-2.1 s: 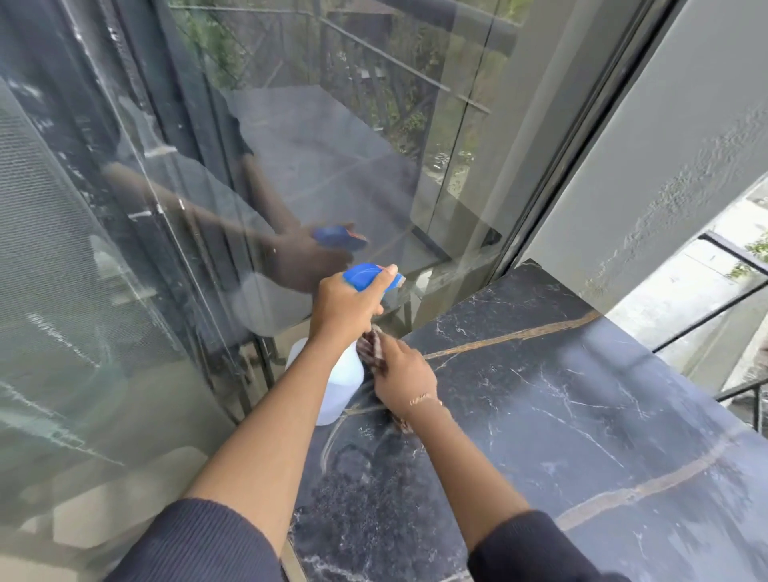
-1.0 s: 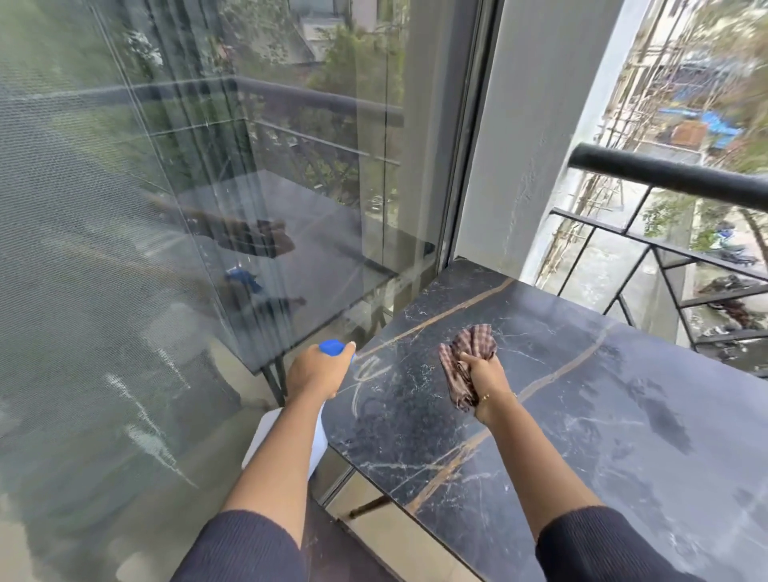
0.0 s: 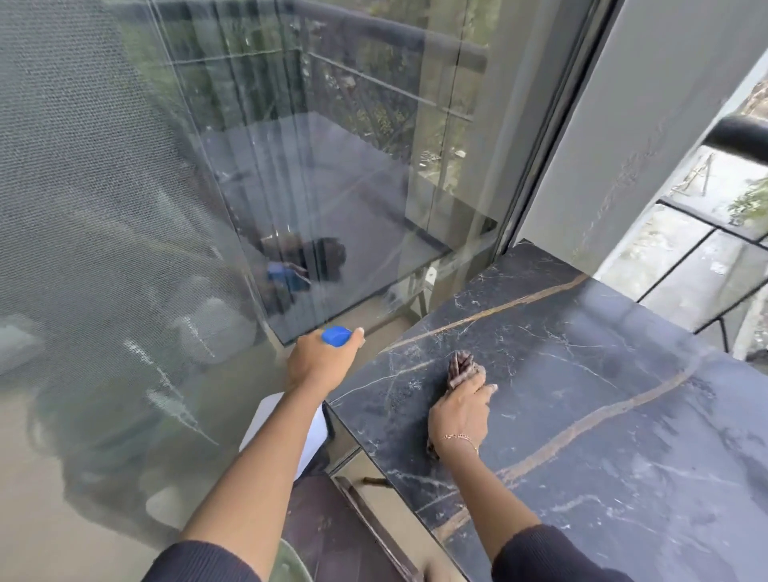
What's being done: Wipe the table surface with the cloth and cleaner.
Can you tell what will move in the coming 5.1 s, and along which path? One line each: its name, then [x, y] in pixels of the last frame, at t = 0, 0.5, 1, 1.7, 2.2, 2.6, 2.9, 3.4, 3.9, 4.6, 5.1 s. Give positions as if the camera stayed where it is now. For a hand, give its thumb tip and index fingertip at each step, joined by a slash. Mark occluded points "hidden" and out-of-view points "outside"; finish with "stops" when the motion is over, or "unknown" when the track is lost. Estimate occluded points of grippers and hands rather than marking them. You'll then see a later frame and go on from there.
white spray bottle with blue nozzle: [300, 414] [303, 426] [290, 444] [268, 479] [263, 477] [249, 485] [252, 490] [251, 502] [293, 513] outside outside
brown checked cloth: [457, 377] [381, 344] [390, 334] [412, 335] [340, 397] [373, 363] [358, 433] [342, 454] [341, 453] outside outside
left hand: [360, 326]/[347, 349] [346, 325]/[334, 344] [328, 339]/[321, 361] [334, 375]/[319, 405] [299, 358]/[288, 385] [279, 366]/[272, 394] [277, 368]/[276, 388] [273, 375]/[277, 394] [336, 392]/[337, 412] outside outside
right hand: [457, 400]/[485, 376] [389, 360]/[392, 325] [401, 349]/[402, 322] [421, 348]/[421, 325] [364, 413]/[348, 373] [385, 376]/[382, 348] [374, 454]/[357, 412] [359, 469]/[337, 430] [358, 463]/[337, 432] outside outside

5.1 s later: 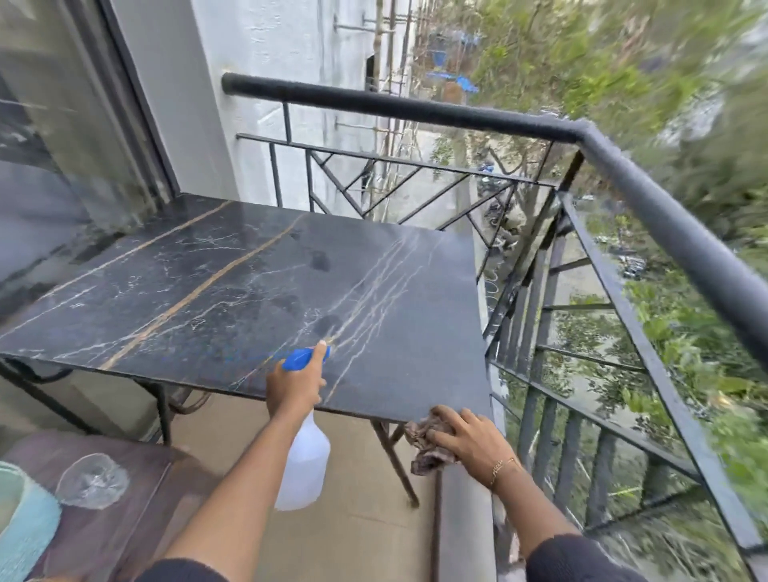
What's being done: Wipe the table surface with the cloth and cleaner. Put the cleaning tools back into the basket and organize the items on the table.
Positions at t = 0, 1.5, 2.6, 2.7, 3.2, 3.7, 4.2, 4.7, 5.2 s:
white spray bottle with blue nozzle: [302, 444] outside outside stops
brown checked cloth: [427, 443] outside outside outside outside outside outside outside outside
left hand: [320, 341]/[318, 366] outside outside outside outside outside outside outside [89, 500]/[47, 511]
right hand: [479, 483]/[441, 460] outside outside outside outside outside outside outside [116, 472]/[85, 458]

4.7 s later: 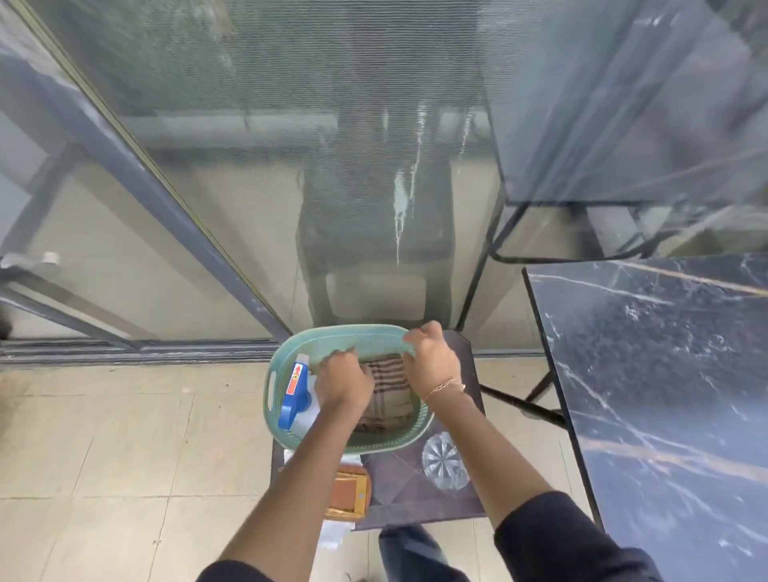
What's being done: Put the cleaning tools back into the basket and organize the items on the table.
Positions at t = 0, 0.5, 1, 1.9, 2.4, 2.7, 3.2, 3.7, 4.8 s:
clear drinking glass: [445, 461] [445, 455] [461, 461] outside outside outside stops
wood and gold wire napkin holder: [347, 493] [347, 493] [347, 493] [347, 493] [347, 493] [347, 493] [347, 493] [320, 497] outside
left hand: [359, 363]/[353, 357] [431, 481]/[412, 442] [460, 490]/[446, 446] outside outside outside [323, 469]/[318, 450] [296, 498]/[307, 448] outside
right hand: [415, 351]/[409, 340] [462, 488]/[462, 432] [479, 491]/[485, 446] outside outside outside [366, 475]/[373, 477] [337, 500]/[341, 462] outside

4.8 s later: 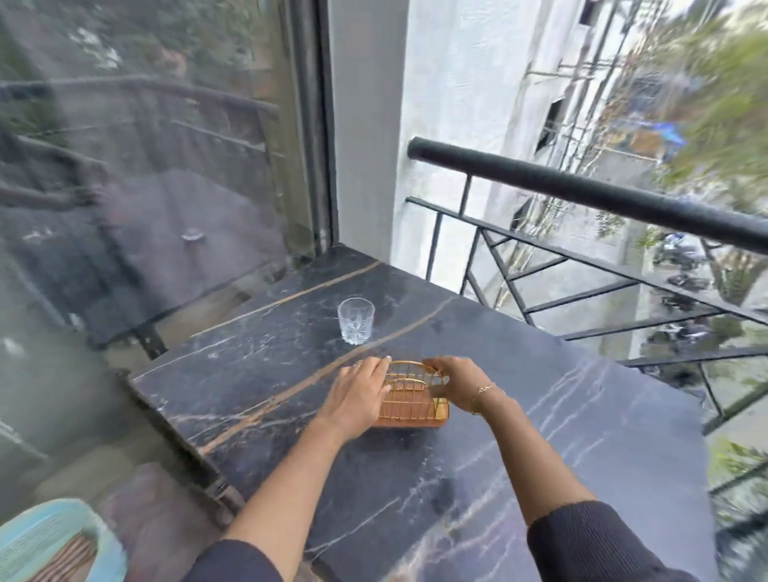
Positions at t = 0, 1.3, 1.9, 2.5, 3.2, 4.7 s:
wood and gold wire napkin holder: [408, 398] hidden hidden [436, 413] stops
stack of white paper napkins: outside outside outside outside [314, 351] [432, 369]
left hand: [389, 378]/[389, 345] outside outside [106, 542]/[114, 506] [321, 346]/[330, 336] [417, 359]/[412, 348]
right hand: [428, 392]/[422, 361] outside outside [129, 525]/[148, 486] [361, 288]/[383, 289] [460, 366]/[480, 350]

